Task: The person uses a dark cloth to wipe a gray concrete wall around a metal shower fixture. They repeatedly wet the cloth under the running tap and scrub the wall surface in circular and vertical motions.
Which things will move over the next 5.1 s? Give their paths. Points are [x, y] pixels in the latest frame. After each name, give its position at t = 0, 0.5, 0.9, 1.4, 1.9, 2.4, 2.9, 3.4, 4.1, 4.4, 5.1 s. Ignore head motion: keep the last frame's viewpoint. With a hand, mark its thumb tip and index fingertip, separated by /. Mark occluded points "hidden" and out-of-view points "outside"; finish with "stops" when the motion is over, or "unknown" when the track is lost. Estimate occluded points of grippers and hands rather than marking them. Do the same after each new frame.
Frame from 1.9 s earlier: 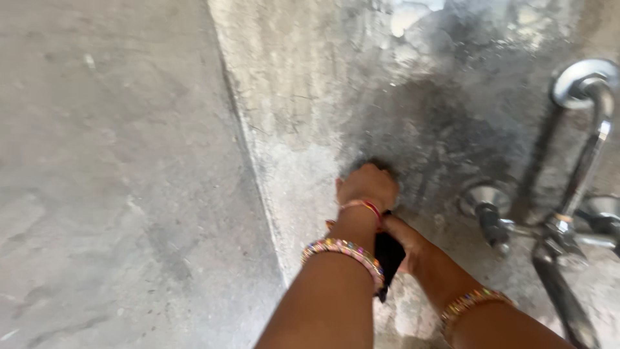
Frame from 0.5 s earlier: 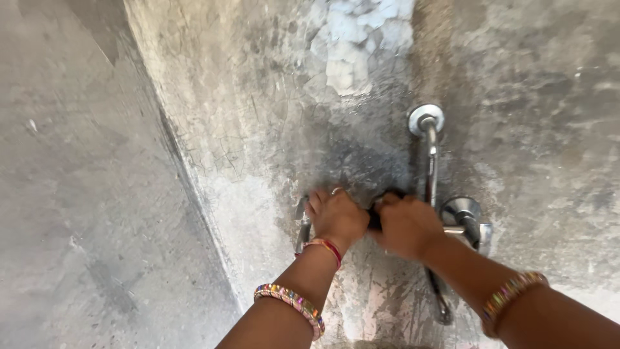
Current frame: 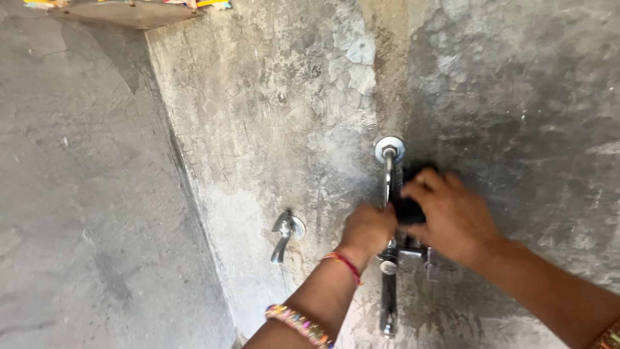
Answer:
black cloth: [411, 199] [446, 284] [442, 298] [438, 281] [438, 285] [422, 243] [434, 263] [410, 295] [406, 291] [405, 300] [406, 291]
left hand: [391, 206]/[384, 221] [421, 241]/[390, 245] [411, 233]/[382, 250] [410, 234]/[394, 240] [409, 228]/[388, 239] [409, 241]/[388, 241] [401, 235]/[388, 241] [395, 234]/[384, 239] [396, 234]/[386, 240] [397, 232]/[386, 238] [401, 233]/[389, 239]
right hand: [410, 231]/[409, 197] [424, 256]/[431, 265] [424, 255]/[426, 268] [424, 248]/[420, 267] [428, 249]/[425, 265] [423, 242]/[423, 229] [444, 250]/[437, 261] [418, 278]/[406, 276] [408, 263]/[386, 260] [396, 275]/[379, 268] [403, 267]/[382, 259]

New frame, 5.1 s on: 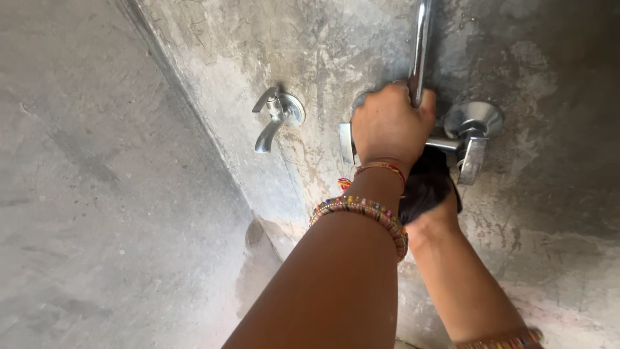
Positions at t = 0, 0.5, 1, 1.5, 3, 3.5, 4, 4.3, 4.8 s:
black cloth: [427, 186] [428, 229] [424, 208] [424, 237] [426, 179] [412, 199] [396, 210] [421, 209] [399, 235]
left hand: [429, 97]/[407, 110] [434, 94]/[414, 109] [443, 88]/[418, 101] [462, 110]/[426, 101] [390, 100]/[359, 94] [394, 109]/[406, 105] [389, 113]/[402, 104] [395, 113]/[406, 105] [397, 114]/[409, 108]
right hand: [427, 153]/[394, 142] [410, 207]/[377, 199] [420, 199]/[391, 196] [403, 176]/[416, 172] [416, 152]/[448, 144] [394, 155]/[475, 154] [393, 188]/[453, 156] [412, 161]/[455, 156] [409, 197]/[463, 166]

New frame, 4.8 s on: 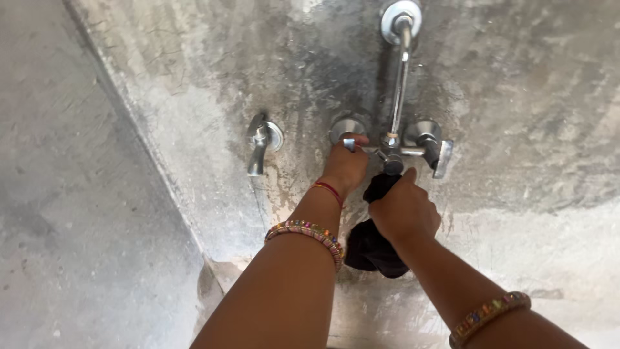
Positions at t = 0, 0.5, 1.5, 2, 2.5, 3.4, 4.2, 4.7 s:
black cloth: [373, 238] [388, 209] [453, 160] [480, 176] [390, 148] [323, 232] [211, 158] [541, 88]
left hand: [359, 146]/[366, 141] [363, 144]/[370, 139] [378, 152]/[387, 146] [380, 153]/[386, 148] [371, 183]/[369, 185] [282, 304]/[274, 290] [131, 143]/[191, 137] [425, 45]/[456, 79]
right hand: [377, 206]/[410, 180] [375, 177]/[374, 175] [455, 152]/[469, 124] [481, 168]/[493, 139] [385, 135]/[371, 74] [314, 192]/[324, 202] [206, 92]/[236, 129] outside/[587, 31]

